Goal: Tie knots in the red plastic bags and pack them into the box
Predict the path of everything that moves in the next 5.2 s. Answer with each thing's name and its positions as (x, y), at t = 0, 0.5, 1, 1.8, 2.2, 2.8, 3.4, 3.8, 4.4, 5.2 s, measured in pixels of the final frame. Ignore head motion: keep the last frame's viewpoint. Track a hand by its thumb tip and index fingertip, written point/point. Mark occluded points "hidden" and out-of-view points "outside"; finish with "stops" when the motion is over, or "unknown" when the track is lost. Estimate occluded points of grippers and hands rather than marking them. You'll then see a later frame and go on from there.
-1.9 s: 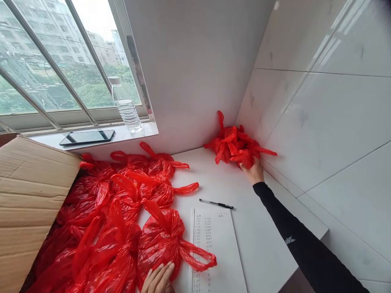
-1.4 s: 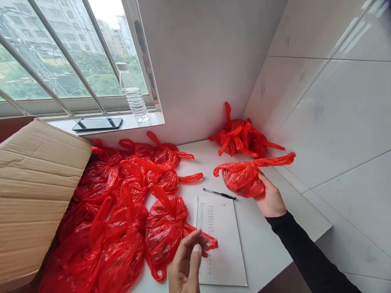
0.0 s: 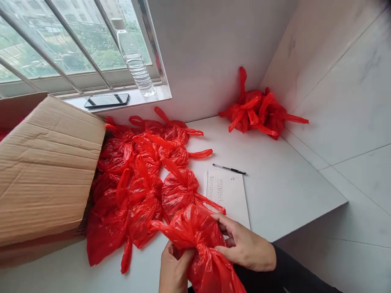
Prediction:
knotted red plastic bag: (199, 244) (183, 245) (184, 247) (178, 238) (189, 242) (203, 245) (208, 250) (202, 243) (203, 233) (204, 236)
right hand: (211, 249)/(200, 222) (204, 267)/(203, 250) (213, 203)/(206, 197) (216, 212)/(211, 194) (228, 205)/(220, 196) (206, 208)/(201, 213) (203, 216)/(203, 218) (205, 227)/(200, 203) (207, 220)/(202, 210) (210, 207)/(205, 212)

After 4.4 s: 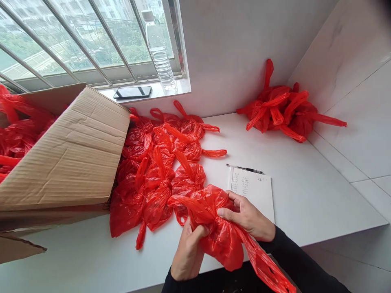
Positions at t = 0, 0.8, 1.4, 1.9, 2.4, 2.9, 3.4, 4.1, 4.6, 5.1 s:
knotted red plastic bag: (215, 224) (216, 226) (218, 220) (222, 213) (221, 215) (221, 218) (220, 220) (214, 215) (214, 211) hidden
left hand: (212, 222)/(209, 203) (213, 213)/(212, 200) (213, 217)/(212, 203) (219, 220)/(215, 205) (214, 211)/(214, 198) (214, 218)/(210, 200) (211, 211)/(212, 203) (206, 211)/(205, 197) (208, 207)/(200, 194) unknown
right hand: (220, 212)/(215, 202) (225, 201)/(219, 204) (224, 207)/(216, 189) (227, 209)/(222, 191) (225, 210)/(221, 199) (225, 200)/(218, 193) (221, 206)/(216, 198) (239, 190)/(236, 181) unknown

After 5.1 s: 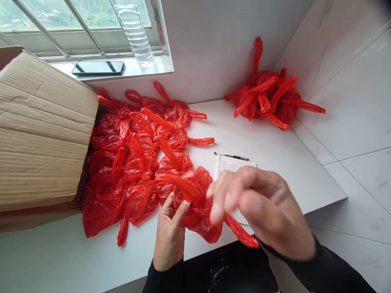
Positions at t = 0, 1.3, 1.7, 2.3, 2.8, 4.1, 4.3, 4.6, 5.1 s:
knotted red plastic bag: hidden (204, 199) (195, 208) (185, 196) (189, 198) (139, 119) (141, 117) (138, 122) (138, 122)

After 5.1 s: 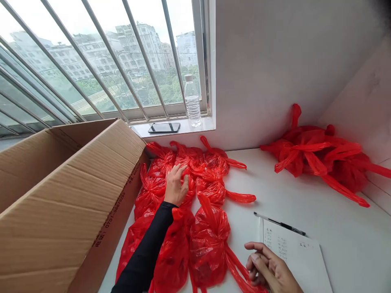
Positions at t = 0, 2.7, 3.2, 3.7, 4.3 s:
knotted red plastic bag: (160, 164) (93, 178) (103, 179) (96, 178) (88, 177)
left hand: (186, 176)/(187, 167) (79, 177)/(81, 177) (107, 180)/(108, 169) (91, 130)/(89, 118) (181, 153)/(179, 154)

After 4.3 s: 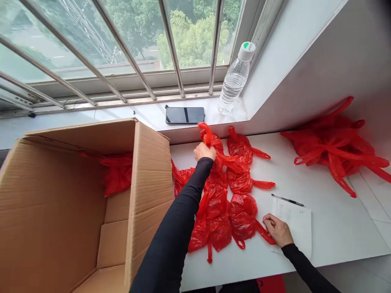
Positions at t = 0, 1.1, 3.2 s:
knotted red plastic bag: (212, 146) hidden (121, 174)

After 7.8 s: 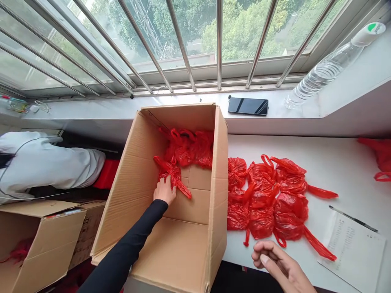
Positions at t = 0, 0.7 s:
left hand: (173, 186)/(170, 175) (191, 173)/(193, 168)
right hand: (261, 256)/(252, 255) (239, 173)/(239, 173)

